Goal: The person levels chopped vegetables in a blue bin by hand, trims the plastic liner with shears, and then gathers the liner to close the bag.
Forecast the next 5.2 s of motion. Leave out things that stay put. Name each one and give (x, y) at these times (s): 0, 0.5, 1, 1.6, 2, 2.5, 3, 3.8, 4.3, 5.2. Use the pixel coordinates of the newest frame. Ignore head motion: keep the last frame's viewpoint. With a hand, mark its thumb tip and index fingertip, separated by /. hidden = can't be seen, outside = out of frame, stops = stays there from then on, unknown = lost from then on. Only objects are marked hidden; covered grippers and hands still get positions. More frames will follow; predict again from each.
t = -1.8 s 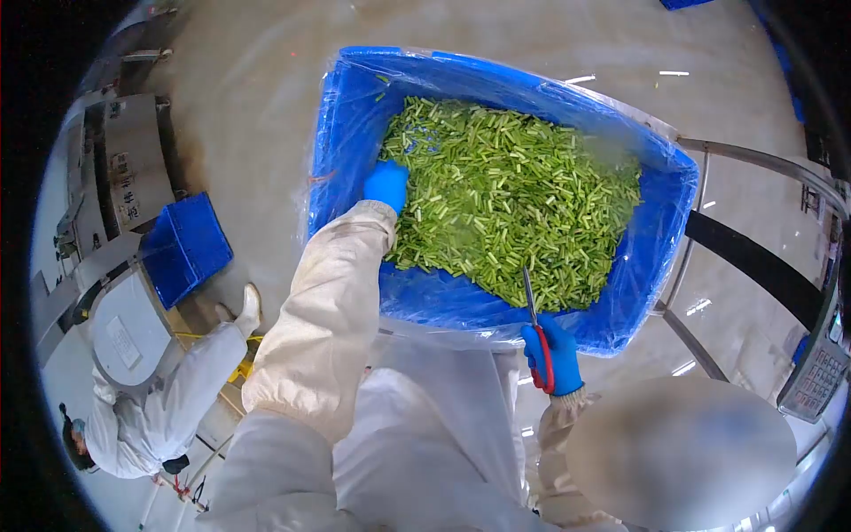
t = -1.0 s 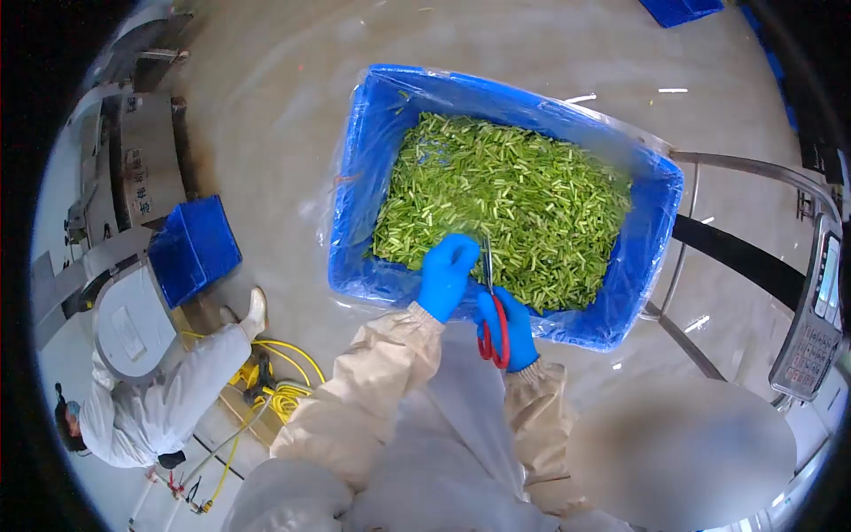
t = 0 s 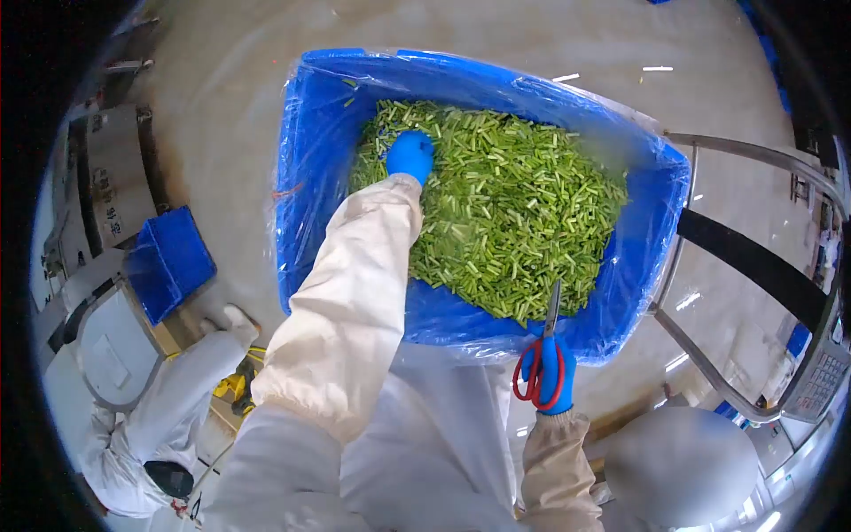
red-handled scissors: (547, 343) (491, 321) (528, 340) (595, 357) (590, 357) (591, 351) (590, 347) (591, 339) stops
left hand: (430, 147)/(426, 141) (449, 250)/(450, 242) (462, 229)/(461, 220) (512, 229)/(515, 224) (509, 247)/(513, 238) (516, 248)/(519, 237) (569, 211)/(581, 182) (416, 231)/(420, 206) (521, 219)/(524, 213) (500, 238)/(496, 231)
right hand: (550, 339)/(537, 348) (471, 324)/(481, 306) (513, 337)/(513, 335) (592, 351)/(586, 351) (583, 353)/(581, 353) (585, 347)/(581, 348) (587, 341)/(583, 345) (598, 327)/(582, 327) (598, 328)/(588, 335) (602, 329)/(587, 325)

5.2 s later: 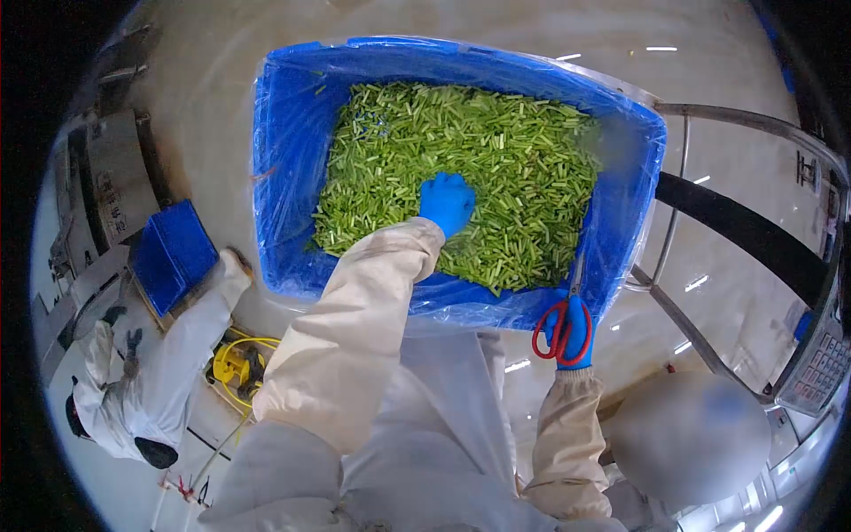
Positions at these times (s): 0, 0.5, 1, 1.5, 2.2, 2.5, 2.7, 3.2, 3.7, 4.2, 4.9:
red-handled scissors: (569, 310) (499, 309) (500, 302) (538, 304) (538, 323) (540, 316) (536, 314) (543, 315) (549, 332) (539, 332) (553, 321)
pile of chopped green vegetables: (459, 184) (450, 180) (450, 180) (450, 178) (475, 176) (479, 175) (482, 183) (456, 178) (451, 187) (459, 185) (464, 184)
left hand: (471, 209)/(466, 202) (448, 235)/(451, 235) (424, 224)/(426, 223) (481, 214)/(484, 200) (380, 86)/(375, 87) (421, 80)/(411, 77) (432, 96)/(424, 103) (433, 261)/(451, 235) (335, 228)/(334, 225) (340, 217)/(345, 210) (394, 217)/(396, 203)
right hand: (577, 299)/(563, 295) (486, 312)/(498, 289) (486, 295)/(487, 298) (535, 291)/(527, 301) (530, 321)/(530, 316) (529, 321)/(530, 313) (525, 320)/(527, 310) (530, 317)/(533, 305) (541, 329)/(538, 324) (533, 330)/(528, 325) (546, 319)/(543, 318)

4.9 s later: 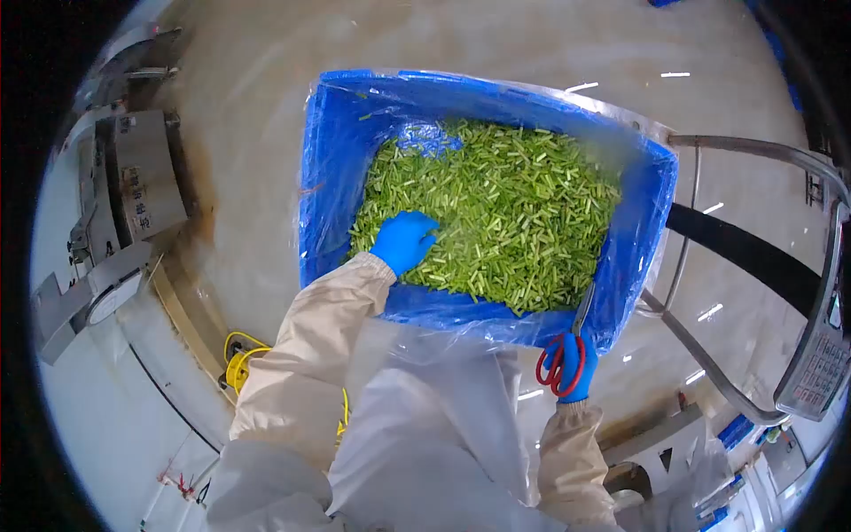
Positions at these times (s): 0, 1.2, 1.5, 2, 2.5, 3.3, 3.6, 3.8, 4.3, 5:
red-handled scissors: (573, 340) (572, 337) (574, 335) (575, 335) (576, 334) (562, 331) (561, 333) (560, 333) (538, 324) (510, 321)
pile of chopped green vegetables: (495, 213) (489, 209) (491, 207) (496, 209) (492, 213) (487, 208) (489, 206) (492, 205) (483, 206) (478, 206)
left hand: (431, 240)/(433, 227) (485, 257)/(487, 236) (415, 258)/(418, 239) (378, 212)/(363, 205) (368, 231)/(362, 232) (413, 148)/(443, 157) (374, 214)/(373, 217) (378, 222)/(375, 223) (421, 221)/(425, 215) (426, 197)/(426, 191)
right hand: (566, 338)/(564, 337) (578, 333)/(566, 333) (577, 332)/(566, 330) (578, 332)/(566, 328) (579, 332)/(565, 332) (562, 329)/(554, 330) (561, 328)/(556, 324) (561, 328)/(556, 323) (540, 333)/(552, 308) (490, 332)/(514, 302)

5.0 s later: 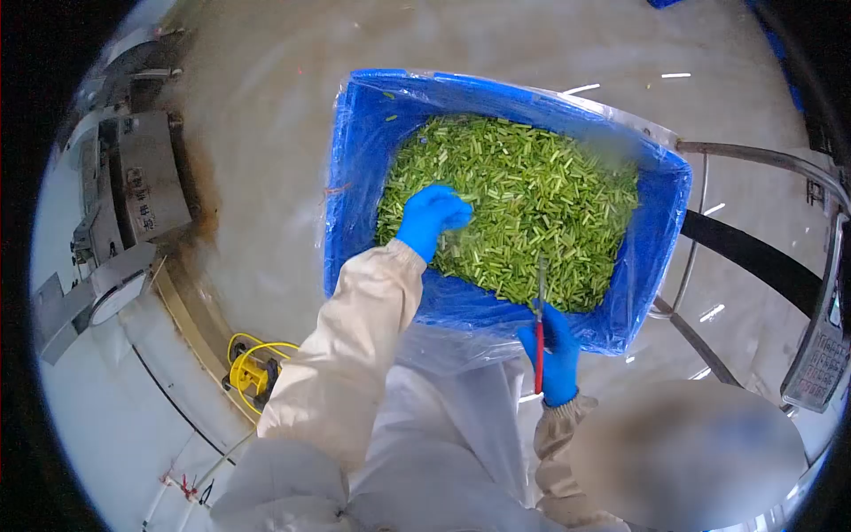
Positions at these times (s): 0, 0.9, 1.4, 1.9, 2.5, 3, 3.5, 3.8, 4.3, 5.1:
red-handled scissors: (540, 323) (490, 313) (591, 325) (561, 333) (558, 324) (557, 322) (557, 323) (558, 325) (559, 323) (534, 318)
left hand: (457, 200)/(456, 194) (479, 255)/(476, 250) (402, 218)/(391, 225) (452, 212)/(460, 227) (471, 202)/(477, 200) (398, 256)/(396, 255) (423, 248)/(425, 246) (485, 241)/(481, 234) (502, 227)/(499, 228) (491, 254)/(492, 248)
right hand: (521, 334)/(544, 305) (476, 310)/(479, 302) (591, 332)/(605, 307) (557, 342)/(562, 315) (553, 337)/(562, 307) (553, 337)/(563, 306) (554, 338)/(564, 306) (555, 338)/(563, 307) (553, 336)/(563, 306) (524, 323)/(536, 298)

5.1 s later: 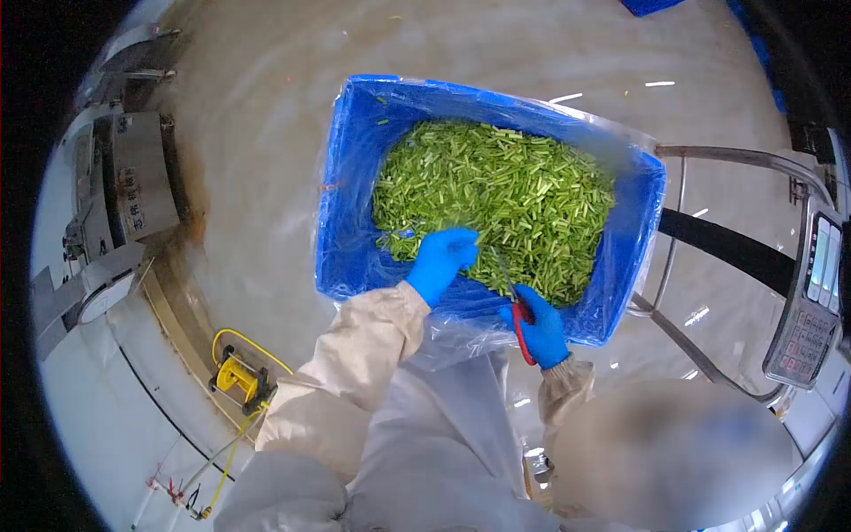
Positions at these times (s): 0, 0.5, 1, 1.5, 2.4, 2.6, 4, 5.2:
red-handled scissors: (516, 309) (503, 313) (524, 316) (535, 315) (548, 305) (521, 288) (537, 282) (560, 336)
left hand: (474, 248)/(475, 242) (472, 270)/(471, 263) (436, 237)/(435, 235) (424, 231)/(423, 230) (501, 199)/(499, 192) (502, 240)/(501, 232) (500, 192)/(500, 187) (449, 234)/(436, 209)
right hand: (506, 313)/(518, 290) (489, 319)/(497, 299) (511, 318)/(514, 313) (528, 316)/(528, 322) (539, 300)/(551, 282) (510, 293)/(520, 273) (526, 283)/(530, 272) (562, 330)/(552, 335)

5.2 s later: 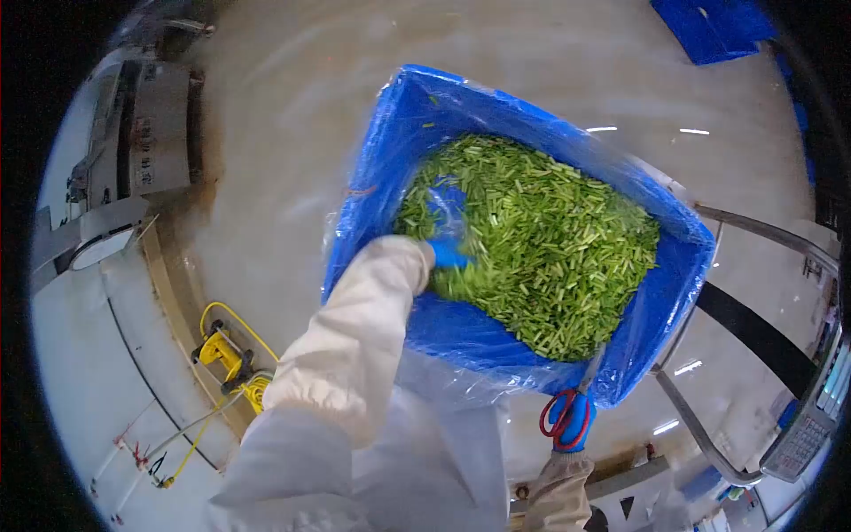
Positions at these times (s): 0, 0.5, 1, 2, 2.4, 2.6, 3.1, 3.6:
red-handled scissors: (576, 398) (577, 392) (576, 391) (578, 390) (571, 391) (537, 380) (562, 384) (570, 397)
left hand: (477, 264)/(466, 232) (443, 329)/(444, 317) (431, 252)/(434, 239) (475, 269)/(481, 264) (485, 278)/(489, 271) (499, 302)/(504, 298) (463, 289)/(471, 277) (510, 310)/(515, 307)
right hand: (580, 393)/(568, 394) (580, 391)/(568, 386) (580, 389)/(570, 380) (581, 387)/(570, 381) (566, 386)/(563, 376) (524, 381)/(536, 365) (552, 378)/(549, 377) (563, 392)/(558, 391)

